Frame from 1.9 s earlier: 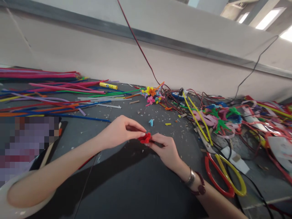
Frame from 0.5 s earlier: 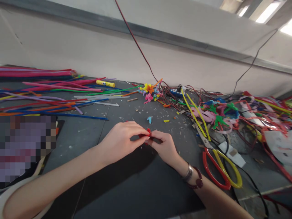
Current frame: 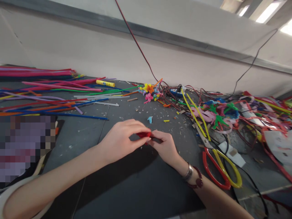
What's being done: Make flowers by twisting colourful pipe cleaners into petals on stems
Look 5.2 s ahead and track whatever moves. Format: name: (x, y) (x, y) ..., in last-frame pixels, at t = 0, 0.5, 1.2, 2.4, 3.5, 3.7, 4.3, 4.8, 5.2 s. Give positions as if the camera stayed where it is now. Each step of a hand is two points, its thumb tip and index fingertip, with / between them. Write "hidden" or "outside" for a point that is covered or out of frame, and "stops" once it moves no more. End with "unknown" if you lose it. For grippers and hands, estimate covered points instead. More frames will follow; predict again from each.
red pipe cleaner flower: (145, 134) (150, 129) (150, 134) (152, 141) (149, 135) (150, 137) (149, 131) (148, 128) (149, 132)
left hand: (147, 136)/(150, 134) (148, 136)/(150, 137) (148, 137)/(151, 139) (148, 145)/(148, 146) (146, 138)/(147, 138) (147, 139)/(148, 140) (144, 134)/(145, 135) (143, 133)/(142, 134) (145, 137)/(144, 137)
right hand: (147, 140)/(143, 139) (150, 136)/(148, 131) (149, 138)/(145, 136) (145, 146)/(149, 144) (150, 135)/(148, 135) (150, 135)/(149, 136) (150, 139)/(150, 133) (152, 137)/(151, 130) (153, 139)/(150, 137)

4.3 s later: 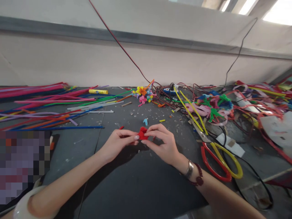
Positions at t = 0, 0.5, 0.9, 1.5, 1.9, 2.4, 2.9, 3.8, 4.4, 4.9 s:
red pipe cleaner flower: (143, 134) (141, 132) (142, 135) (143, 138) (143, 139) (145, 144) (138, 140) (144, 140) (145, 140) (145, 143)
left hand: (139, 138)/(140, 139) (138, 137)/(137, 138) (139, 141)/(139, 141) (140, 142)/(140, 142) (141, 142)/(140, 144) (141, 146)/(139, 147) (138, 145)/(136, 143) (142, 147)/(141, 144) (142, 145)/(141, 147) (145, 148)/(142, 146)
right hand: (144, 142)/(144, 136) (146, 140)/(144, 133) (147, 142)/(143, 140) (148, 137)/(147, 135) (147, 139)/(145, 132) (147, 140)/(143, 139) (139, 149)/(136, 146) (143, 147)/(140, 148) (143, 144)/(141, 145) (142, 148)/(140, 148)

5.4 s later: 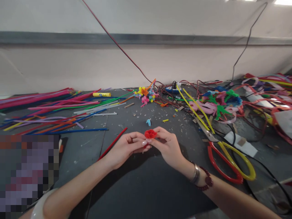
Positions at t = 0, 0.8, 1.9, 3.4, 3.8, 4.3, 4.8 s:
long red pipe cleaner: (107, 150) (104, 169) (116, 181) (109, 151) (110, 157) (121, 166) (133, 176)
left hand: (147, 143)/(147, 142) (145, 139)/(143, 143) (148, 140)/(148, 151) (144, 143)/(147, 143) (146, 140)/(147, 147) (150, 143)/(149, 152) (149, 143)/(150, 154)
right hand: (148, 141)/(145, 142) (150, 135)/(150, 139) (148, 139)/(148, 143) (150, 139)/(146, 143) (149, 140)/(149, 143) (151, 142)/(151, 141) (152, 145)/(154, 143)

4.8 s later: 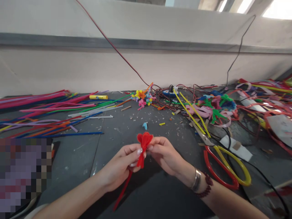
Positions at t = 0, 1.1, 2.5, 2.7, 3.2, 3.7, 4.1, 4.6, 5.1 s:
red pipe cleaner flower: (145, 141) (147, 139) (151, 134) (151, 136) (153, 138) (153, 137) (153, 136) (154, 132) (154, 132)
long red pipe cleaner: (126, 184) (107, 187) hidden (129, 182) (98, 156) (121, 183) (98, 159) (95, 164) (92, 167)
left hand: (143, 148)/(144, 160) (144, 146)/(143, 157) (145, 147)/(147, 155) (147, 149)/(146, 157) (141, 150)/(142, 155) (149, 155)/(145, 168) (137, 150)/(138, 150) (142, 148)/(143, 152) (143, 146)/(145, 151)
right hand: (147, 150)/(149, 148) (144, 148)/(143, 149) (147, 141)/(143, 142) (148, 141)/(145, 148) (144, 145)/(141, 144) (148, 145)/(144, 150) (144, 141)/(140, 141) (148, 137)/(141, 139) (150, 135)/(145, 141)

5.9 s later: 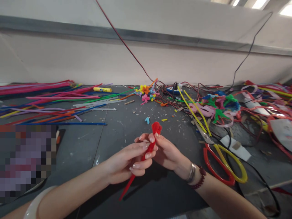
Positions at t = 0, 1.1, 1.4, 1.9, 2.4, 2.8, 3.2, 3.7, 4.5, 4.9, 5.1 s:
red pipe cleaner flower: (156, 128) (154, 123) (152, 124) (155, 126) (155, 124) (157, 123) (157, 126) (156, 122) (152, 129) stops
long red pipe cleaner: (135, 175) (133, 167) (133, 165) (105, 150) (104, 147) (127, 157) (105, 145) (143, 177) (128, 134) (128, 141) (128, 144)
left hand: (151, 145)/(152, 154) (147, 135)/(144, 148) (149, 138)/(147, 149) (146, 141)/(146, 146) (146, 139)/(144, 144) (149, 139)/(146, 149) (143, 139)/(143, 145) (152, 142)/(157, 152) (143, 134)/(149, 132) stops
right hand: (154, 136)/(152, 143) (150, 130)/(144, 132) (151, 132)/(145, 135) (149, 133)/(147, 136) (150, 131)/(147, 130) (153, 129)/(150, 132) (149, 132)/(148, 131) (153, 129)/(148, 133) (158, 127)/(154, 123) (157, 128)/(153, 125) (152, 134)/(148, 123)

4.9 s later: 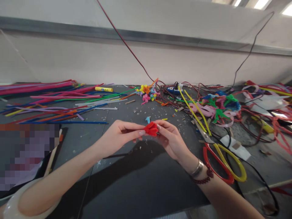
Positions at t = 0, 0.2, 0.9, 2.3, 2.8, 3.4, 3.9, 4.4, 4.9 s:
red pipe cleaner flower: (151, 129) (152, 128) (159, 124) (157, 125) (155, 129) (154, 129) (157, 126) (157, 126) (160, 124)
long red pipe cleaner: (130, 139) (130, 142) (130, 153) (114, 152) (106, 157) (99, 148) (141, 141) (129, 164) (132, 138)
left hand: (145, 134)/(150, 130) (146, 132)/(151, 130) (148, 138)/(152, 138) (145, 150)/(150, 148) (143, 148)/(145, 148) (142, 141)/(144, 145) (143, 138)/(141, 149) (149, 146)/(149, 154) (139, 137)/(141, 141)
right hand: (158, 127)/(154, 124) (152, 133)/(149, 122) (155, 125)/(152, 128) (153, 126)/(151, 131) (150, 130)/(151, 137) (148, 130)/(148, 136) (151, 128)/(150, 133) (151, 128)/(151, 134) (155, 125)/(153, 129)

